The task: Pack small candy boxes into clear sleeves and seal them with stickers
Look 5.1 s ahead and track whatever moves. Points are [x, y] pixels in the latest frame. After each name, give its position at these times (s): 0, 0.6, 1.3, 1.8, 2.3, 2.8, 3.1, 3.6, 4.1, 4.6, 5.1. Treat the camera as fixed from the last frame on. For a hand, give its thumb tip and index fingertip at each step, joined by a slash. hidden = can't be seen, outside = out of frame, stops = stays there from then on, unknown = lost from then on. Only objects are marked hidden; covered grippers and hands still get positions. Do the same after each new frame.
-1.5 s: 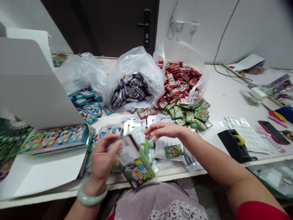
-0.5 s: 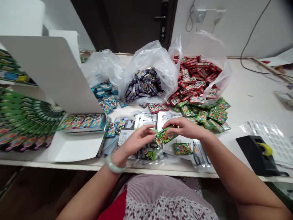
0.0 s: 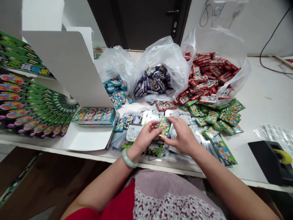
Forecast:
green and black candy box: [143, 134] [148, 131] [148, 136] [150, 137] [146, 128] [142, 127] [146, 129] [149, 128] [152, 129] [152, 132] [140, 125]
green candy packet: [165, 126] [176, 121] [171, 136] [169, 134] hidden hidden hidden hidden hidden hidden hidden
red candy packet: hidden hidden hidden hidden hidden [186, 101] [184, 109] [180, 116] [172, 126] [167, 128] hidden
left hand: [162, 129]/[159, 123] [148, 142]/[151, 120] [147, 147]/[150, 125] [149, 149]/[153, 125] [145, 138]/[144, 118] [142, 136]/[139, 117] [145, 139]/[144, 119] [147, 139]/[147, 118] [151, 141]/[152, 119] [150, 145]/[150, 122] [140, 138]/[136, 115]
right hand: [166, 135]/[167, 118] [175, 132]/[176, 116] [175, 145]/[166, 131] [173, 144]/[164, 127] [178, 108]/[177, 105] [190, 100]/[189, 98] [189, 110]/[190, 111] [181, 125]/[179, 110] [177, 133]/[167, 121] [167, 140]/[161, 120] [159, 96]/[158, 93]

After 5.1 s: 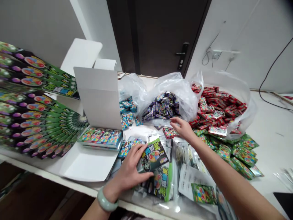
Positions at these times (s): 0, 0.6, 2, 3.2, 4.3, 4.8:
green and black candy box: [151, 157] [147, 157] [154, 169] [125, 167] [143, 166] [152, 170]
purple candy packet: hidden [168, 117] [171, 167] hidden hidden hidden
blue candy packet: hidden hidden hidden [135, 125] [171, 146] [173, 161]
left hand: [149, 173]/[148, 145] [144, 170]/[143, 144] [150, 186]/[152, 155] [125, 185]/[119, 154] [143, 181]/[142, 153] [149, 189]/[150, 156]
right hand: [171, 124]/[169, 121] [172, 115]/[170, 115] [175, 180]/[163, 156] [138, 126]/[138, 129] [172, 157]/[168, 136] [176, 175]/[168, 151]

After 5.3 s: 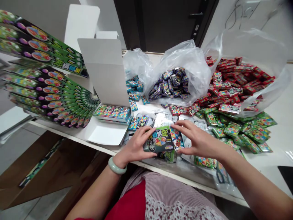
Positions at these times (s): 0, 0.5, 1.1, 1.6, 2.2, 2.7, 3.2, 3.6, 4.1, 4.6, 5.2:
green and black candy box: [158, 140] [162, 136] [168, 157] [169, 161] [167, 158] [166, 158] [172, 156] [171, 157] [173, 159] [168, 159] [168, 159]
left hand: [155, 155]/[157, 128] [162, 151]/[159, 125] [162, 148]/[161, 131] [163, 140]/[165, 142] [168, 139]/[166, 137] [164, 144]/[164, 142] [161, 139]/[161, 139] [161, 139]/[161, 138] [167, 141]/[167, 140] [170, 141]/[167, 141] [169, 150]/[167, 138]
right hand: [178, 151]/[170, 127] [174, 139]/[172, 129] [180, 143]/[180, 134] [182, 143]/[180, 143] [174, 139]/[176, 139] [178, 146]/[176, 144] [182, 144]/[178, 134] [192, 136]/[192, 138] [183, 137]/[185, 141] [170, 137]/[175, 140] [168, 139]/[170, 139]

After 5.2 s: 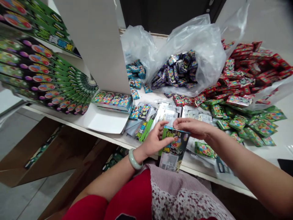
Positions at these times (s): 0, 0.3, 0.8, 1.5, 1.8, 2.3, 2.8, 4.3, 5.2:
green and black candy box: [174, 149] [139, 116] [111, 98] [116, 95] stops
white sticker sheet: [199, 147] [199, 147] [199, 147] [200, 142] [201, 141] [204, 131] [208, 116] [207, 132] [208, 145]
left hand: [174, 140]/[171, 128] [130, 127]/[131, 115] [111, 111]/[118, 102] [191, 133]/[193, 132] [192, 133]/[192, 132] [195, 123]/[196, 122] [202, 114]/[198, 106] [198, 120]/[197, 120] [202, 126]/[197, 124]
right hand: [173, 129]/[175, 129] [183, 119]/[180, 119] [197, 137]/[193, 136] [221, 144]/[220, 139] [221, 144]/[221, 140] [223, 136]/[222, 132] [235, 122]/[234, 117] [228, 133]/[225, 128] [236, 136]/[235, 139]

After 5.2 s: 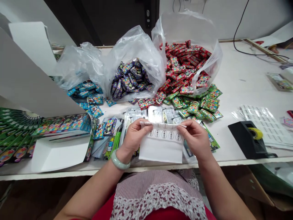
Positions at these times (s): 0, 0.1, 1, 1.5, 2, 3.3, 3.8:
white sticker sheet: [162, 142] [160, 141] [157, 143] [156, 146] [159, 145] [158, 148] [150, 141]
left hand: [152, 127]/[149, 127] [152, 127]/[150, 125] [150, 125]/[150, 127] [149, 127]/[149, 130] [153, 133]/[154, 132] [153, 132]/[151, 131] [144, 126]/[141, 126]
right hand: [179, 127]/[180, 129] [179, 127]/[180, 129] [177, 128]/[179, 130] [175, 130]/[176, 131] [167, 136]/[169, 140] [168, 133]/[166, 130] [180, 141]/[175, 133]

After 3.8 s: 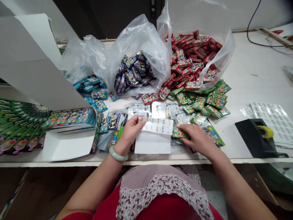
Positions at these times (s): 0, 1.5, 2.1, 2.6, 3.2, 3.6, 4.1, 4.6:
white sticker sheet: [154, 135] [146, 160] stops
green candy packet: [179, 133] [160, 150] [160, 150] [160, 150] [160, 150] [160, 150] [160, 150] hidden
green and black candy box: hidden [142, 132] [131, 136] [134, 127] [128, 129] [132, 122] [133, 140] [142, 148]
left hand: [148, 121]/[145, 120] [143, 140]/[134, 122] [126, 129]/[129, 126] [129, 128]/[133, 122] [122, 120]/[128, 118] [127, 132]/[130, 133] [123, 124]/[128, 118] unknown
right hand: [184, 137]/[179, 129] [138, 128]/[138, 115] [134, 123]/[138, 122] [135, 121]/[134, 125] [133, 132]/[138, 130] [133, 133]/[140, 129] [139, 145]/[141, 135] [152, 136]/[153, 119]

